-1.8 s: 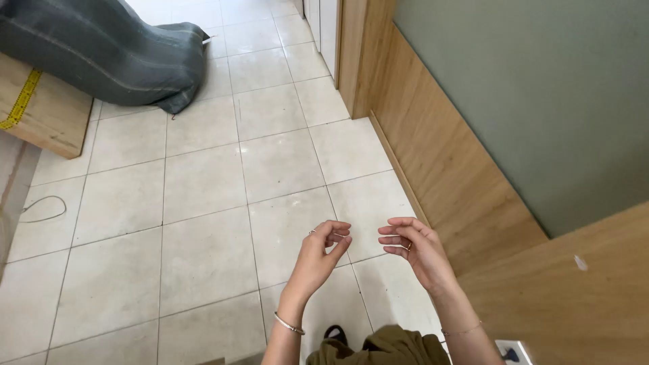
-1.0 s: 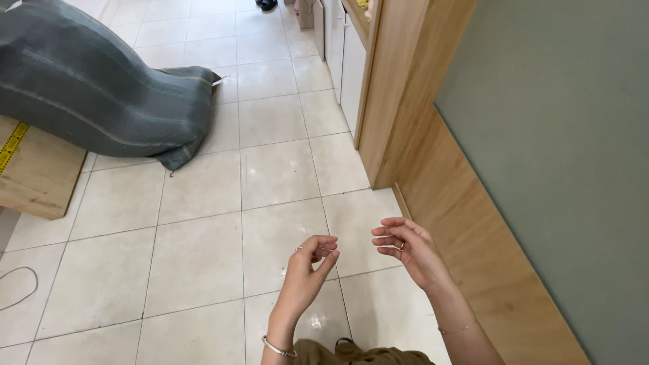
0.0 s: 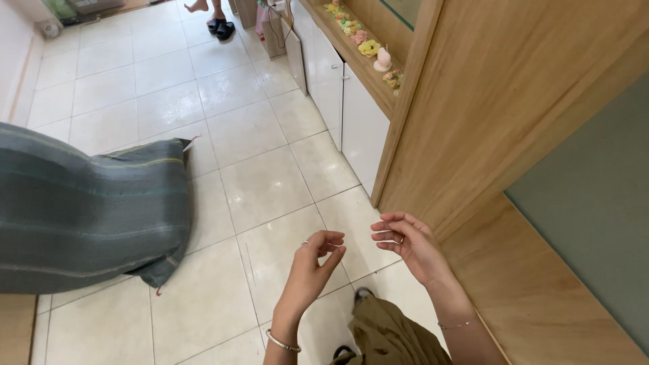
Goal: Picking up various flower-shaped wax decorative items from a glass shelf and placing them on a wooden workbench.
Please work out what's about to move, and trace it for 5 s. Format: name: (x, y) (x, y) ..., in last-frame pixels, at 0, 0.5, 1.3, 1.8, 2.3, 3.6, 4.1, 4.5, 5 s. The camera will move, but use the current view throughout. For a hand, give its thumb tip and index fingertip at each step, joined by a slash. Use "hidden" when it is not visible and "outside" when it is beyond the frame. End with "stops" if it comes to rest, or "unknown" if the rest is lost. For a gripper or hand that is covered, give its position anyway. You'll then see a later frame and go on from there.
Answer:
left hand: (343, 247)/(341, 239) (306, 102)/(306, 98) (287, 7)/(289, 6) outside outside outside outside outside outside
right hand: (396, 222)/(385, 219) (358, 100)/(351, 100) (336, 20)/(331, 18) outside outside outside outside outside outside

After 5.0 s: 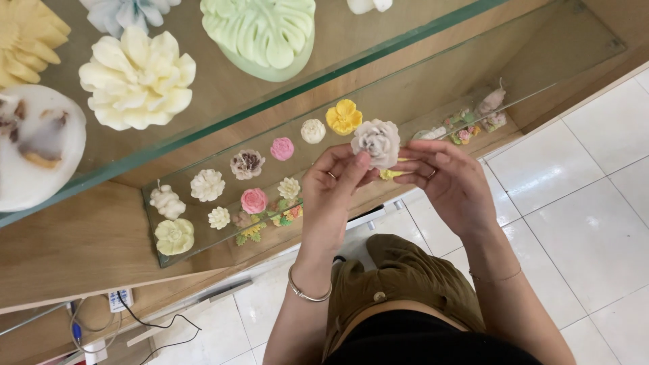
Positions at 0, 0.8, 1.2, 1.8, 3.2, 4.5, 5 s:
pale grayish-pink wax flower: (376, 143) (413, 148) (412, 163) (385, 185) outside outside outside
left hand: (362, 158)/(366, 150) (401, 178)/(358, 135) (421, 188)/(405, 143) (371, 193)/(376, 169) outside outside outside
right hand: (441, 156)/(412, 143) (418, 169)/(423, 134) (406, 188)/(428, 143) (436, 224)/(433, 184) outside outside outside

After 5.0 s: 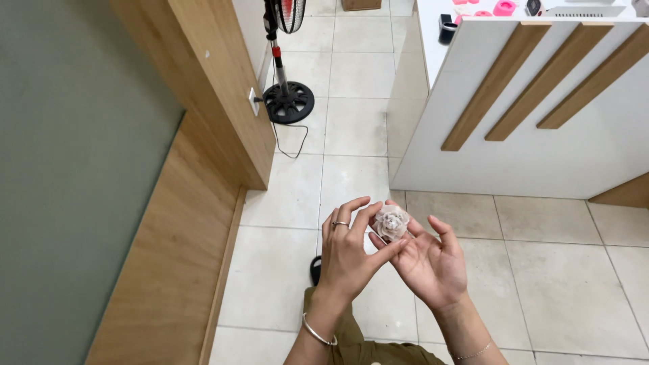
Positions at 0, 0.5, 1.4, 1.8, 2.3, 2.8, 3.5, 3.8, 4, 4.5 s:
pale grayish-pink wax flower: (390, 222) (336, 51) outside outside outside outside outside outside outside outside
left hand: (403, 243)/(379, 204) (351, 87)/(337, 63) outside outside outside outside outside outside outside outside
right hand: (431, 217)/(388, 204) (374, 76)/(348, 71) outside outside outside outside outside outside outside outside

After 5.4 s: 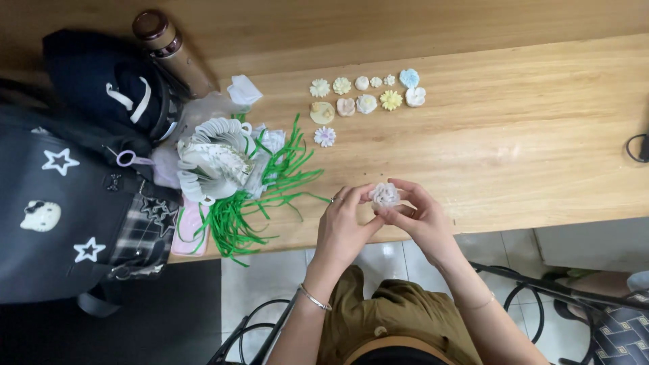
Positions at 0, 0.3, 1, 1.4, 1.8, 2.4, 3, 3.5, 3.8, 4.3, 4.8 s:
pale grayish-pink wax flower: (384, 197) (365, 170) (349, 131) (347, 129) (346, 128) (346, 128) (346, 128) hidden hidden hidden hidden
left hand: (383, 216)/(372, 187) (366, 197)/(357, 168) (321, 206)/(313, 193) (329, 207)/(321, 196) (335, 208)/(326, 197) (346, 220)/(334, 218) outside outside outside outside outside
right hand: (387, 210)/(392, 182) (365, 189)/(373, 171) (348, 146)/(355, 128) (346, 141)/(352, 125) (349, 142)/(363, 120) (354, 179)/(348, 171) (277, 277)/(268, 278) outside outside outside outside

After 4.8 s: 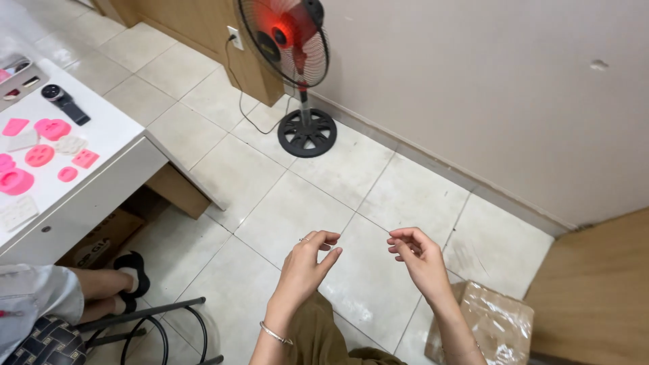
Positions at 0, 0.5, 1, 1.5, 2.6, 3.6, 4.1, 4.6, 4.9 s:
left hand: (340, 249)/(337, 240) (228, 125)/(225, 121) (185, 68)/(182, 68) (152, 15)/(150, 18) outside outside outside outside outside
right hand: (399, 241)/(393, 235) (282, 117)/(278, 116) (223, 53)/(218, 54) (171, 3)/(167, 5) outside outside outside outside outside

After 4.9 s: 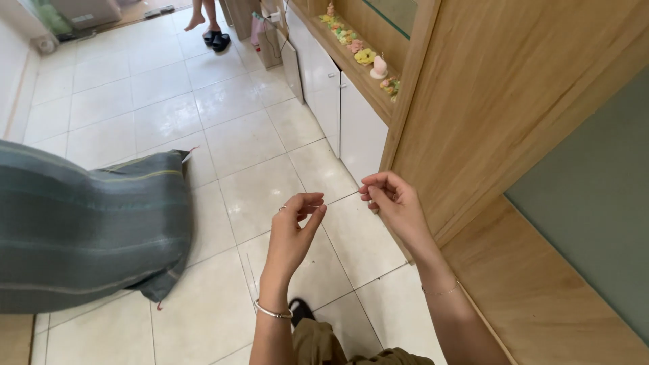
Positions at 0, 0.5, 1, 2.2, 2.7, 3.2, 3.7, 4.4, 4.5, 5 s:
bright yellow wax flower: hidden outside outside outside outside outside outside outside outside (299, 23)
left hand: (322, 205)/(321, 197) (284, 99)/(287, 96) (280, 54)/(283, 53) outside outside outside outside outside outside (290, 36)/(314, 29)
right hand: (372, 186)/(363, 185) (328, 102)/(324, 102) (322, 65)/(318, 66) (354, 19)/(353, 17) (351, 19)/(351, 18) (348, 16)/(349, 14) outside outside outside (294, 66)/(309, 67)

